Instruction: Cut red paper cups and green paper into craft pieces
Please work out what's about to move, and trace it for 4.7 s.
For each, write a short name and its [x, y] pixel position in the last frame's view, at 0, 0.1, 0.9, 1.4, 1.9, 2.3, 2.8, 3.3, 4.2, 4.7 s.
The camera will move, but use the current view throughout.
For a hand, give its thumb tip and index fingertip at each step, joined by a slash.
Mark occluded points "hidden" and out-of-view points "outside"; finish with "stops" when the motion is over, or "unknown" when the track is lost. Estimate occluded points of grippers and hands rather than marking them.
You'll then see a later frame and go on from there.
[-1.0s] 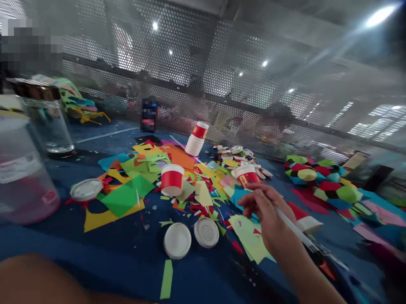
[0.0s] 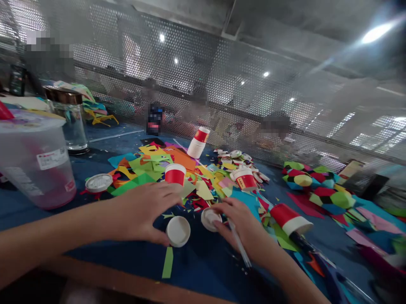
clear pen with black tip: [237, 239] [267, 234] [237, 228] [249, 203] [245, 207] [247, 208] [247, 210] [248, 211] [248, 217] [250, 217]
left hand: [172, 252]/[185, 210] [170, 248]/[186, 205] [166, 248]/[186, 211] [192, 234]/[198, 209] [212, 234]/[219, 207] [211, 235]/[218, 203] [211, 234]/[219, 197] stops
right hand: [218, 220]/[212, 210] [240, 199]/[234, 192] [213, 215]/[215, 223] [225, 202]/[232, 207] [221, 210]/[227, 212] [223, 205]/[228, 210] [224, 206]/[226, 212] [224, 208]/[227, 213] [225, 212]/[228, 216] [226, 211]/[229, 216]

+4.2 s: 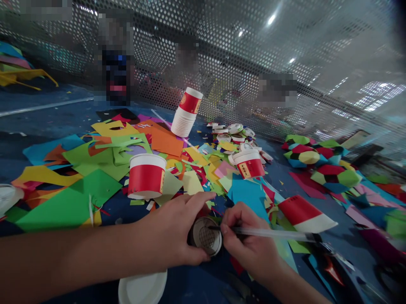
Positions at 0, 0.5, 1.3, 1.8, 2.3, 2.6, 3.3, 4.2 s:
clear pen with black tip: [261, 232] [264, 234] [260, 252] [263, 249] [283, 243] [273, 242] [260, 237] [260, 263]
white paper cup bottom with drawn grid: [207, 236] [207, 237] [206, 236] [206, 236] [202, 233] [199, 232] [197, 236] [197, 236]
left hand: [204, 257]/[215, 196] [204, 256]/[215, 196] [203, 255]/[214, 197] [205, 257]/[214, 198] [207, 262]/[208, 194] [195, 255]/[209, 198] [202, 261]/[196, 226] [200, 256]/[197, 225]
right hand: [224, 221]/[229, 229] [226, 220]/[232, 229] [224, 227]/[229, 236] [220, 224]/[223, 231] [235, 220]/[240, 231] [228, 224]/[233, 234] [219, 221]/[223, 229] [219, 228]/[222, 239]

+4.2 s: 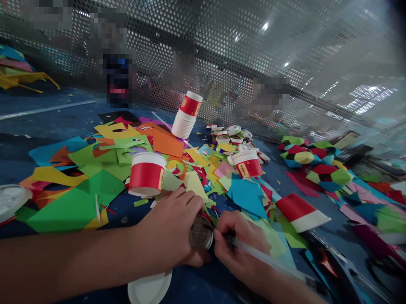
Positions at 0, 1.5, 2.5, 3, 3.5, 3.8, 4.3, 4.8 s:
clear pen with black tip: [260, 255] [257, 263] [256, 261] [260, 253] [264, 237] [254, 230] [257, 229] [252, 225]
left hand: [203, 252]/[199, 223] [205, 249]/[200, 221] [205, 254]/[200, 219] [207, 263]/[200, 220] [198, 251]/[210, 215] [196, 245]/[212, 207] [197, 244]/[209, 211] [197, 245]/[210, 212]
right hand: [221, 225]/[224, 234] [222, 229]/[227, 241] [219, 226]/[223, 236] [219, 223]/[223, 233] [225, 231]/[232, 238] [218, 231]/[225, 235] stops

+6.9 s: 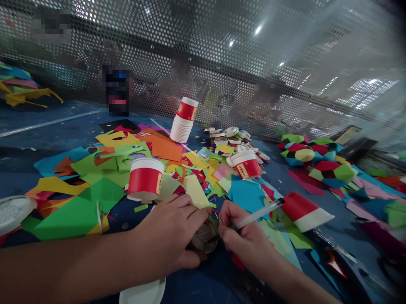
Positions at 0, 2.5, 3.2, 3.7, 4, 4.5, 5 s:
clear pen with black tip: [251, 219] [242, 225] [251, 265] [234, 273] [239, 277] [241, 303] [246, 276]
white paper cup bottom with drawn grid: [204, 233] [223, 211] stops
white paper cup bottom: [142, 292] [142, 292] [186, 278] [185, 285] stops
right hand: [222, 232]/[227, 232] [223, 213]/[230, 189] [197, 266]/[208, 260] [186, 268]/[195, 274] [201, 303]/outside [191, 264]/[200, 281] [203, 281]/[213, 302]

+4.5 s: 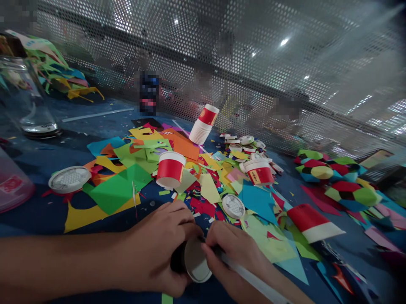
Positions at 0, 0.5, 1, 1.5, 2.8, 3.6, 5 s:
clear pen with black tip: [247, 277] [253, 258] [256, 266] [262, 270] [252, 277] [245, 240] [245, 227]
right hand: [206, 243]/[213, 255] [215, 258]/[224, 272] [214, 265]/[216, 275] [217, 268]/[220, 282] [213, 245]/[211, 254] [211, 247]/[221, 243] [209, 229]/[222, 236]

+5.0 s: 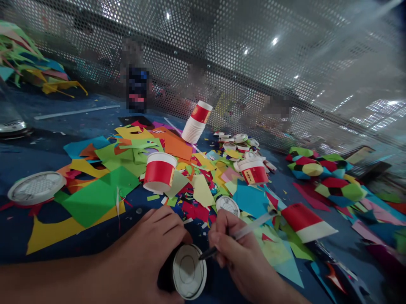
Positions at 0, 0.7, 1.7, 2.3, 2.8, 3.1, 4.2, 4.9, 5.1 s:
clear pen with black tip: [240, 234] [249, 251] [249, 251] [240, 257] [245, 253] [244, 246] [236, 249] [240, 242] [237, 242]
right hand: [201, 238]/[216, 244] [208, 246]/[219, 253] [211, 250]/[219, 257] [205, 260]/[213, 263] [204, 254]/[213, 257] [204, 239]/[213, 248] [200, 256]/[210, 260] [203, 245]/[214, 250] [203, 240]/[212, 248]

